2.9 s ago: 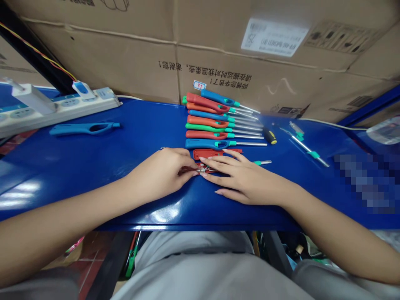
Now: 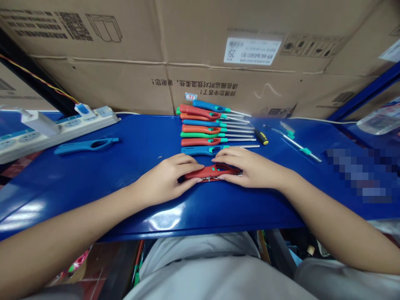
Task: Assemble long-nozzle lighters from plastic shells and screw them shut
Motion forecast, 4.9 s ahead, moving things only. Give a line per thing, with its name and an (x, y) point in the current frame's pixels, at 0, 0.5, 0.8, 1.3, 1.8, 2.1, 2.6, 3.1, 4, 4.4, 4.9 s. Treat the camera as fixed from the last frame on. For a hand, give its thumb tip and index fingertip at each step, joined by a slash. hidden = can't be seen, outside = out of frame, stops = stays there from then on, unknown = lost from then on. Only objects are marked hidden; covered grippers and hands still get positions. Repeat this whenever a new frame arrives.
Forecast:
red lighter body with long metal nozzle: (211, 178) (211, 177) (210, 178) (210, 178) (210, 172) (210, 170) (212, 160) (211, 172) (213, 171) (210, 173) (210, 166)
red plastic shell cover: (209, 172) (208, 174) (208, 175) (208, 174) (207, 170) (207, 167) (210, 158) (208, 169) (207, 169) (203, 172) (204, 165)
left hand: (201, 178)/(206, 169) (200, 181)/(206, 172) (198, 183)/(205, 175) (197, 184)/(204, 176) (200, 178)/(204, 169) (200, 175)/(205, 168) (195, 166)/(198, 163) (202, 177)/(199, 174) (201, 180)/(205, 162) (204, 182)/(207, 170) (199, 176)/(202, 164)
right hand: (221, 178)/(212, 165) (221, 181)/(215, 169) (221, 182)/(215, 171) (221, 181)/(213, 170) (220, 176)/(214, 169) (221, 174)/(217, 170) (224, 165)/(226, 161) (218, 173)/(223, 170) (221, 164)/(226, 169) (221, 177)/(213, 170) (230, 164)/(223, 162)

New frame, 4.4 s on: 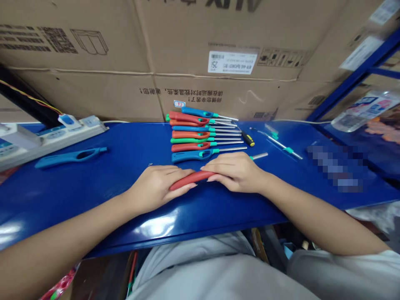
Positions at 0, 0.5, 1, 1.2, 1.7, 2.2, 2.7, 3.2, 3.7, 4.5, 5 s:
red lighter body with long metal nozzle: (199, 177) (200, 170) (197, 179) (198, 172) (195, 167) (195, 169) (194, 174) (194, 175) (200, 177) stops
red plastic shell cover: (193, 177) (194, 170) (193, 178) (192, 173) (188, 168) (188, 170) (187, 175) (188, 176) (193, 177) stops
left hand: (194, 187)/(197, 175) (189, 181)/(192, 169) (189, 185)/(193, 178) (185, 179)/(188, 173) (182, 175)/(185, 170) (183, 177)/(187, 170) (186, 180)/(191, 179) (186, 181)/(192, 176) (190, 183)/(195, 170) (188, 181)/(193, 172) (187, 181)/(194, 171)
right hand: (210, 180)/(202, 174) (218, 167)/(212, 165) (205, 181)/(203, 175) (211, 176)/(205, 162) (216, 165)/(213, 163) (211, 170)/(209, 165) (210, 172)/(210, 171) (209, 173)/(211, 175) (217, 175)/(223, 174) (239, 138)/(230, 128) (249, 141)/(247, 136)

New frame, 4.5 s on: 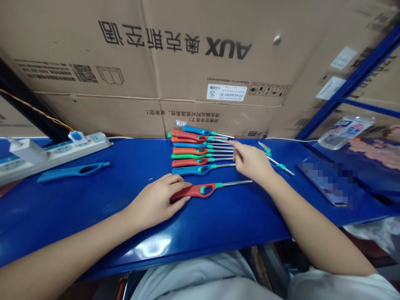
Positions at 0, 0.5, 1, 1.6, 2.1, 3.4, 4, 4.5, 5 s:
red lighter body with long metal nozzle: (201, 191) (201, 191) (206, 192) (192, 201) (191, 203) (206, 194) stops
red plastic shell cover: (193, 191) (193, 190) (198, 192) (189, 201) (189, 203) (200, 194) stops
black and yellow screwdriver: (242, 152) (242, 151) (262, 137) (166, 171) (164, 176) (218, 153) (217, 157) stops
left hand: (187, 196)/(193, 187) (187, 195)/(193, 186) (186, 200)/(196, 189) (188, 206)/(196, 196) (189, 207)/(194, 200) (194, 198)/(196, 182) (189, 185)/(191, 186) stops
right hand: (235, 155)/(227, 146) (244, 157)/(243, 152) (251, 134)/(251, 132) (170, 171)/(168, 166) (166, 179)/(164, 174) (227, 139)/(222, 147) (224, 143)/(219, 152) stops

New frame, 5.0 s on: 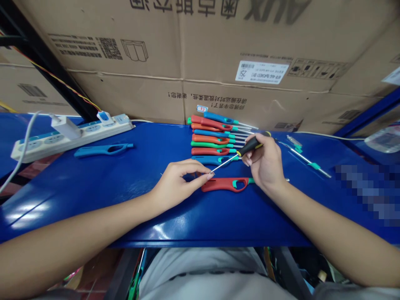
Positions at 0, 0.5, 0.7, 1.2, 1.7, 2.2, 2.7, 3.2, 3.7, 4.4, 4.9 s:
black and yellow screwdriver: (247, 148) (249, 150) (245, 153) (239, 161) (237, 151) (233, 158) (229, 162) (226, 168) (215, 160) (229, 161) (227, 162)
left hand: (212, 176)/(214, 177) (214, 181)/(214, 184) (215, 188)/(217, 190) (218, 200)/(220, 202) (208, 195)/(219, 181) (212, 200)/(220, 189) (213, 200)/(220, 188) (213, 200)/(220, 192) (213, 200)/(223, 187) stops
right hand: (256, 132)/(248, 142) (257, 135)/(249, 141) (251, 143)/(242, 143) (230, 174)/(241, 137) (231, 157)/(246, 124) (226, 166)/(235, 134) (225, 176)/(229, 141) (223, 181)/(225, 148) (222, 158)/(205, 143) (219, 163)/(216, 146) (232, 154)/(218, 140)

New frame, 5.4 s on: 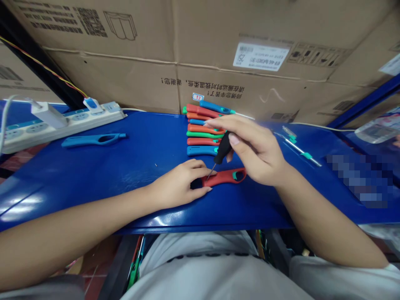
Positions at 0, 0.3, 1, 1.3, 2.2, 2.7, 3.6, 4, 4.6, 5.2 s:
right hand: (230, 139)/(209, 128) (220, 151)/(215, 138) (220, 146)/(208, 128) (227, 146)/(207, 127) (224, 146)/(206, 132) (218, 151)/(209, 136) (217, 158)/(208, 143) (212, 162)/(207, 145) (228, 142)/(207, 130) (221, 143)/(205, 131)

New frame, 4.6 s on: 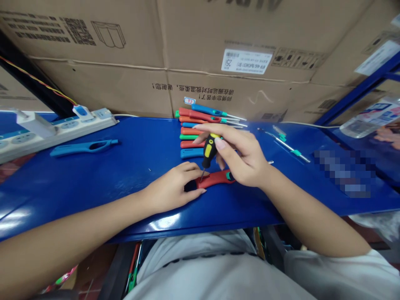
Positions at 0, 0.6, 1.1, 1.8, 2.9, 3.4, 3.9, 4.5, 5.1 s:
red lighter body with long metal nozzle: (219, 178) (218, 178) (219, 178) (219, 178) (218, 177) (218, 176) (218, 177) (216, 180) (210, 181)
red plastic shell cover: (216, 178) (215, 178) (215, 178) (215, 178) (215, 177) (216, 176) (215, 177) (214, 179) (208, 181)
right hand: (215, 145)/(195, 134) (209, 146)/(194, 135) (206, 151)/(198, 147) (215, 146)/(191, 138) (208, 152)/(194, 147) (212, 151)/(195, 145) (207, 152)/(196, 143) (202, 161)/(198, 156) (197, 166)/(194, 157)

